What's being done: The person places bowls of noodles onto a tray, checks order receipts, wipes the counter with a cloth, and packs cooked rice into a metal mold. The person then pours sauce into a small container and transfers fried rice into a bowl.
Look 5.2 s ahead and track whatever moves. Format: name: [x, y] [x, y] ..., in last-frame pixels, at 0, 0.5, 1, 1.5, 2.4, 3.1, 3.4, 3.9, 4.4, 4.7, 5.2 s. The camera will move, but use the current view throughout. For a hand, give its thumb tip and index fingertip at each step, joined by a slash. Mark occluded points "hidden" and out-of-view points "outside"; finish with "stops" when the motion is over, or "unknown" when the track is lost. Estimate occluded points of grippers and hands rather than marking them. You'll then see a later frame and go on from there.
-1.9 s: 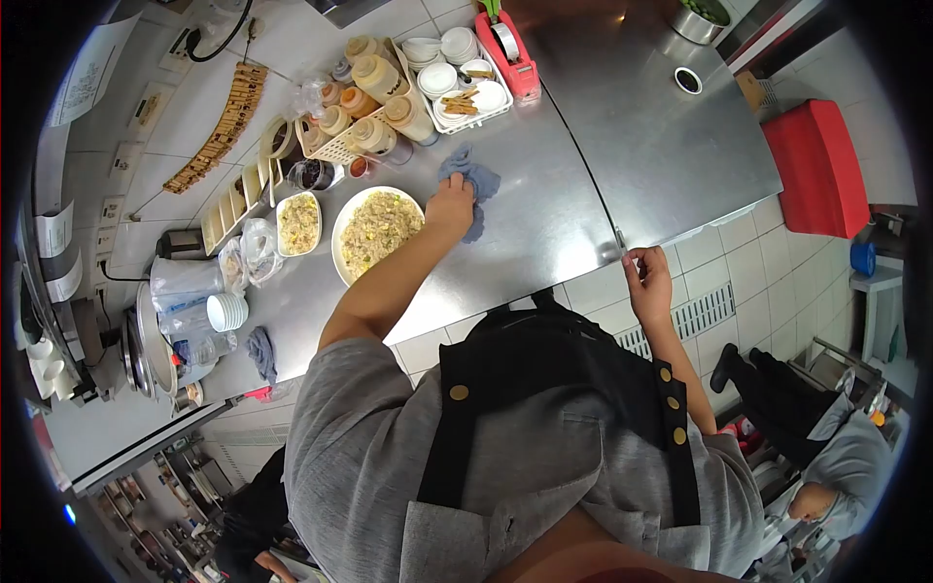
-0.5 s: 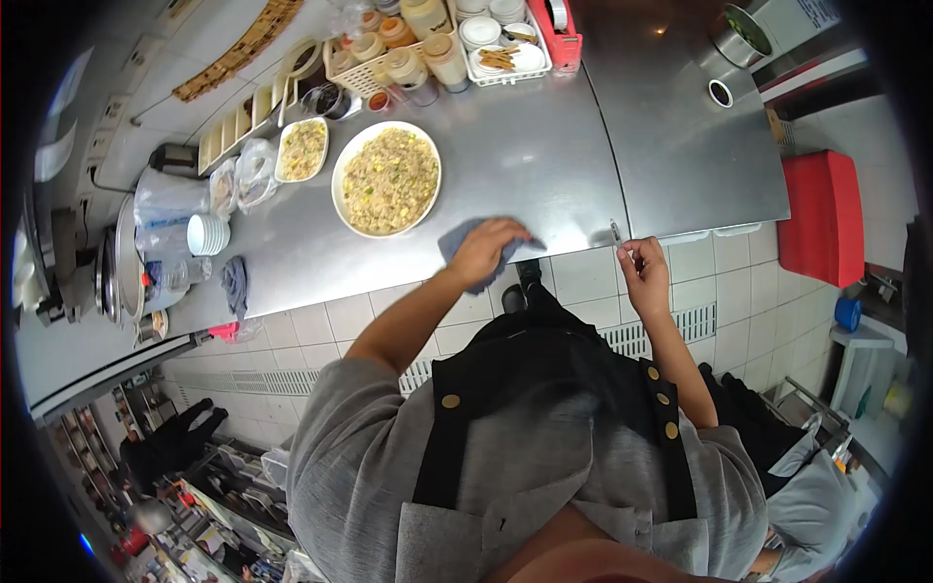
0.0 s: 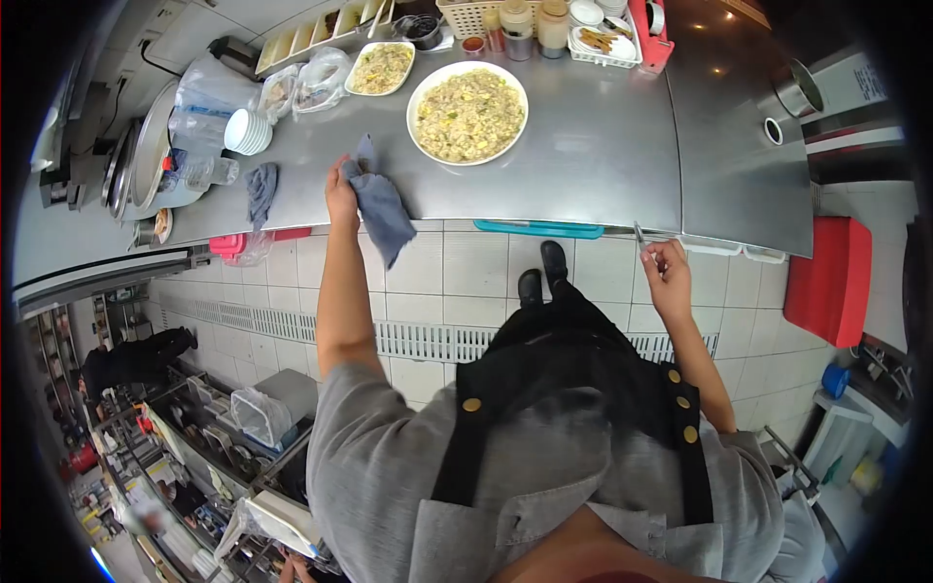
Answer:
blue cleaning cloth: [380, 207] [477, 207] [633, 149] [637, 223] [333, 147] [336, 227] [250, 179] [258, 190] stops
clear pen: [641, 240] [682, 257] [759, 265] [749, 234] [523, 180] [473, 154] [467, 151] [472, 130] [558, 140] [575, 165] [553, 223]
left hand: [349, 166]/[356, 155] [455, 186]/[454, 166] [645, 108]/[645, 88] [628, 235]/[637, 226] [346, 118]/[344, 102] [323, 213]/[329, 199] [240, 180]/[241, 173] [399, 103]/[405, 79] [548, 108]/[545, 85] [576, 148]/[575, 124] [572, 217]/[555, 201]
right hand: [645, 254]/[648, 253] [683, 269]/[686, 269] [758, 276]/[760, 278] [750, 245]/[752, 245] [527, 189]/[530, 187] [474, 163]/[480, 157] [464, 152]/[469, 150] [479, 125]/[468, 121] [562, 131]/[547, 129] [587, 191]/[578, 183] [575, 245]/[576, 234]

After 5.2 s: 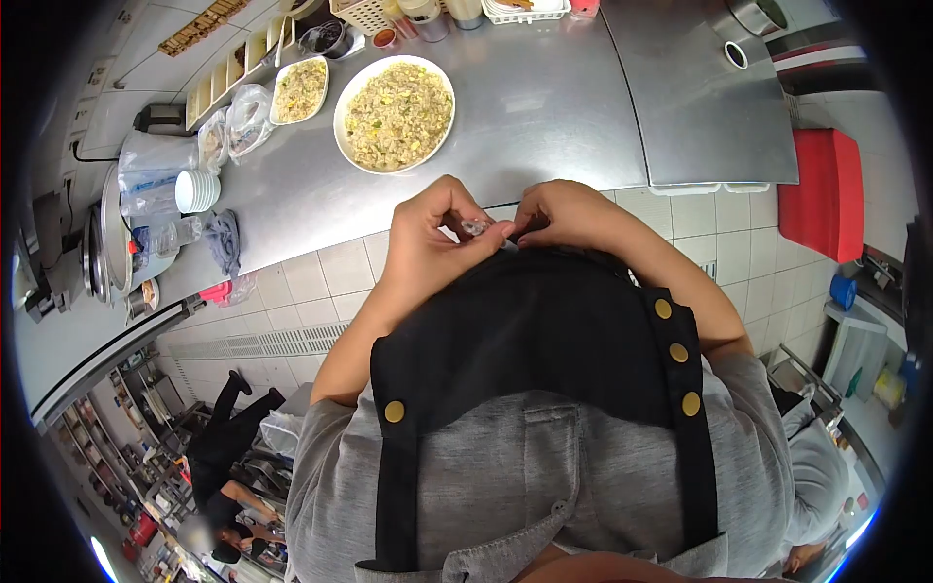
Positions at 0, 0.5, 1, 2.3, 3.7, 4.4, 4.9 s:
left hand: [502, 230]/[476, 223] [504, 247]/[533, 228] [511, 191]/[517, 178] [481, 222]/[487, 198] unknown
right hand: [521, 244]/[523, 229] [518, 217]/[516, 209] [509, 187]/[509, 178] [497, 196]/[499, 189] unknown

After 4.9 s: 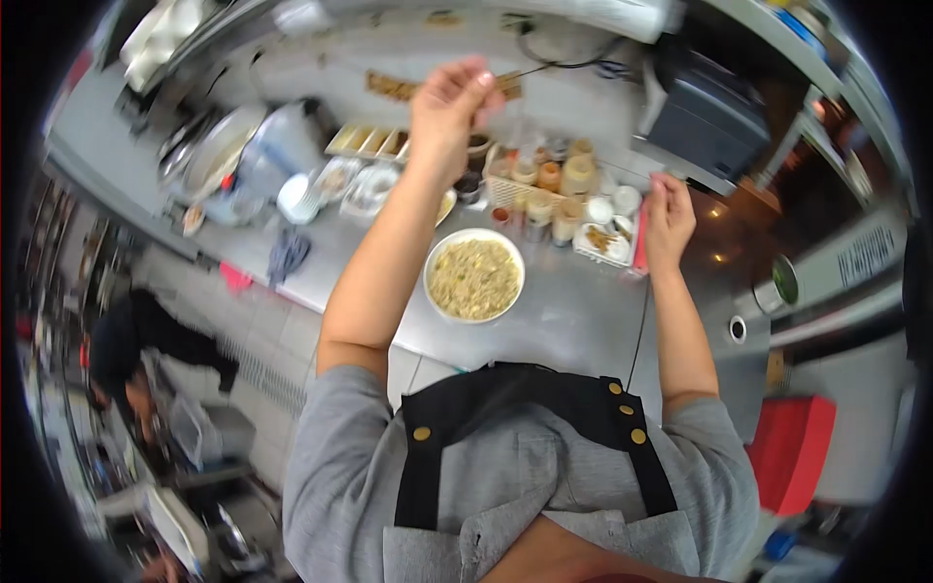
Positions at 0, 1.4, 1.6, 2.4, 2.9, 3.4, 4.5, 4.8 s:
steel rice cooker lid: [173, 147] [173, 147] [173, 147] [173, 147] [182, 141] [164, 156] [192, 175] [192, 175]
left hand: [496, 82]/[477, 66] [212, 386]/[218, 383] [181, 355]/[187, 355] [145, 299]/[148, 299] [155, 258]/[158, 259] [152, 216]/[154, 216] [159, 212]/[160, 209] [150, 216]/[151, 210]
right hand: [654, 185]/[651, 178] [204, 267]/[202, 265] [181, 273]/[180, 271] [148, 187]/[151, 185] [181, 121]/[183, 116] [160, 134]/[167, 128] [174, 138]/[177, 130] [176, 132]/[178, 127]

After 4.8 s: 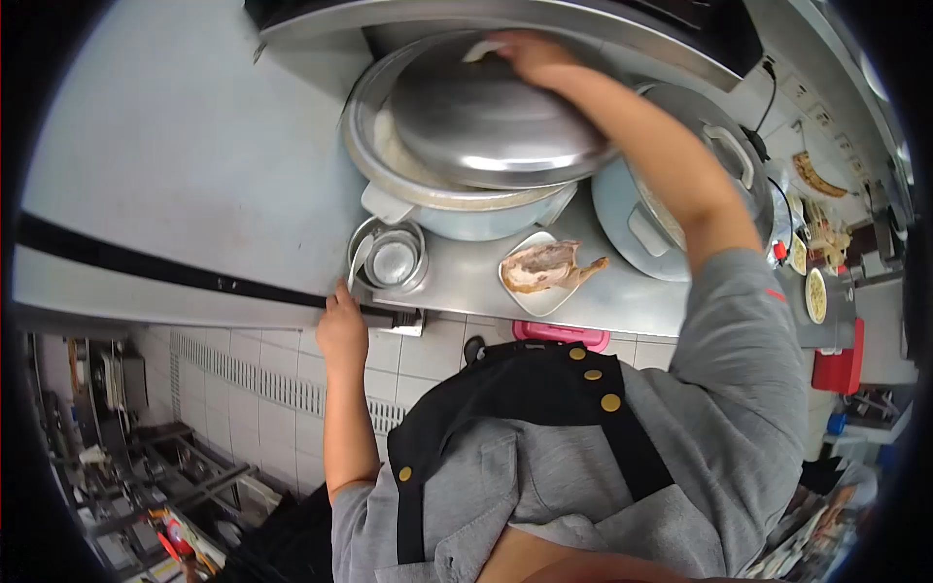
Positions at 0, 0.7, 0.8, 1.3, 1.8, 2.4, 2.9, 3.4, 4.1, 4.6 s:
steel rice cooker lid: [500, 111] [687, 142] [677, 134] [686, 135] stops
white rice paddle: [359, 258] [368, 259] [374, 259] [352, 262] [335, 273] [329, 281] [340, 250] [471, 68] [491, 161] [494, 90]
round metal rice mold: [392, 259] [392, 259] [392, 259] [388, 263] [393, 257] [377, 266] [513, 291] [672, 452] [606, 161] [588, 140]
left hand: [353, 300]/[340, 281] [369, 303]/[357, 286] [370, 303]/[362, 288] [361, 303]/[355, 294] [350, 317]/[346, 309] [345, 317]/[343, 309] [353, 276]/[353, 268] [453, 84]/[444, 78] [469, 163]/[471, 152] [478, 90]/[470, 84]
right hand: [501, 51]/[487, 40] [717, 104]/[710, 83] [713, 102]/[702, 82] [403, 269]/[390, 264] [383, 233]/[378, 228] [384, 262]/[364, 257] [532, 311]/[515, 298] [678, 461]/[682, 462] [678, 155]/[619, 125] [611, 158]/[636, 121]

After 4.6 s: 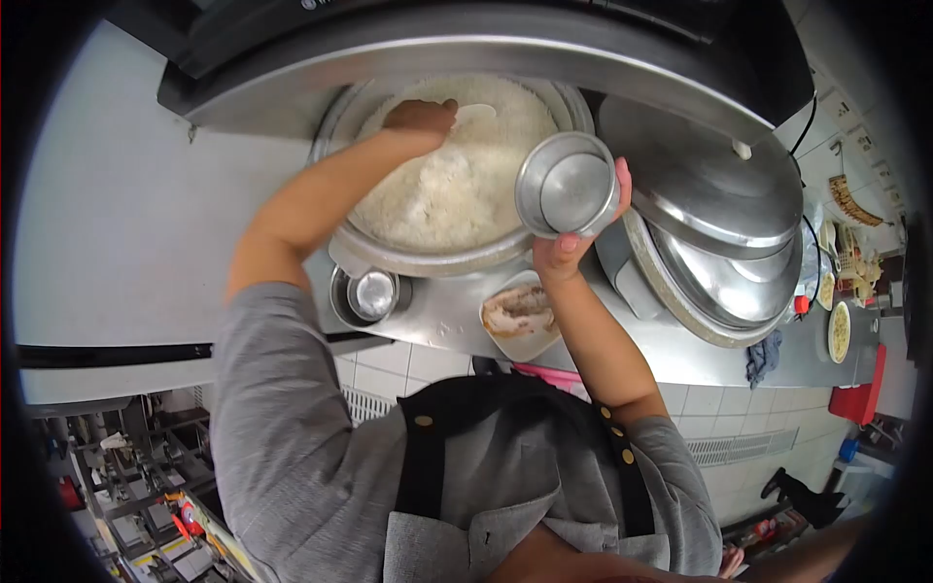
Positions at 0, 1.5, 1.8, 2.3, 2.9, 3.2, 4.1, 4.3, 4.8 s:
white rice paddle: [472, 114] [427, 215] [431, 118] [453, 95] [480, 215] [452, 209] [408, 91] [419, 110] [469, 110]
round metal rice mold: [567, 187] [545, 155] [475, 142] [502, 117] [526, 128] [544, 132] [503, 120] [495, 118] [487, 139]
left hand: [447, 120]/[440, 111] [401, 223]/[398, 225] [406, 142]/[402, 149] [419, 137]/[432, 115] [458, 217]/[443, 206] [429, 204]/[423, 204] [387, 123]/[393, 89] [410, 134]/[428, 126] [435, 134]/[444, 134]
right hand: [569, 239]/[625, 168] [521, 173]/[584, 120] [495, 102]/[491, 107] [538, 84]/[523, 90] [568, 98]/[532, 99] [578, 100]/[547, 98] [550, 105]/[502, 99] [545, 107]/[498, 93] [521, 109]/[496, 88]

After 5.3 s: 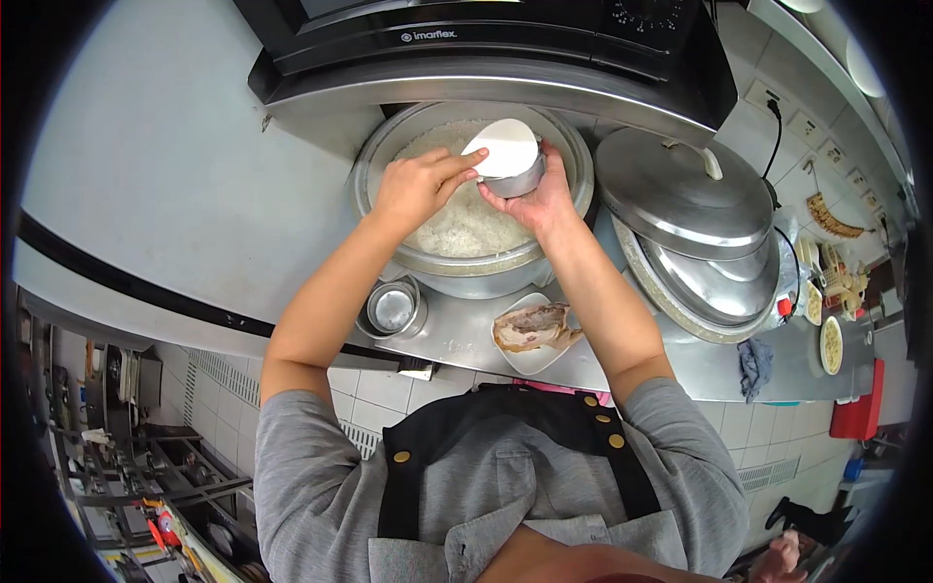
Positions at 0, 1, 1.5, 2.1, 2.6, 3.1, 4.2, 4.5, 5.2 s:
white rice paddle: [500, 149] [495, 197] [504, 180] [498, 181] hidden hidden [463, 234] [463, 234] [470, 212]
round metal rice mold: [513, 171] [517, 157] [511, 173] [537, 179] [479, 326] outside hidden hidden hidden
left hand: [470, 176]/[483, 153] [453, 207]/[482, 199] [474, 207]/[484, 188] [474, 204]/[477, 198] [485, 396]/[427, 317] outside [400, 524]/[395, 522] [384, 404]/[380, 389] [426, 225]/[428, 209]
right hand: [545, 141]/[503, 143] [552, 132]/[499, 136] [549, 140]/[491, 148] [565, 153]/[525, 150] [563, 71]/[495, 77] [330, 557]/[342, 548] [486, 359]/[491, 351] [618, 256]/[622, 249] [676, 154]/[688, 139]

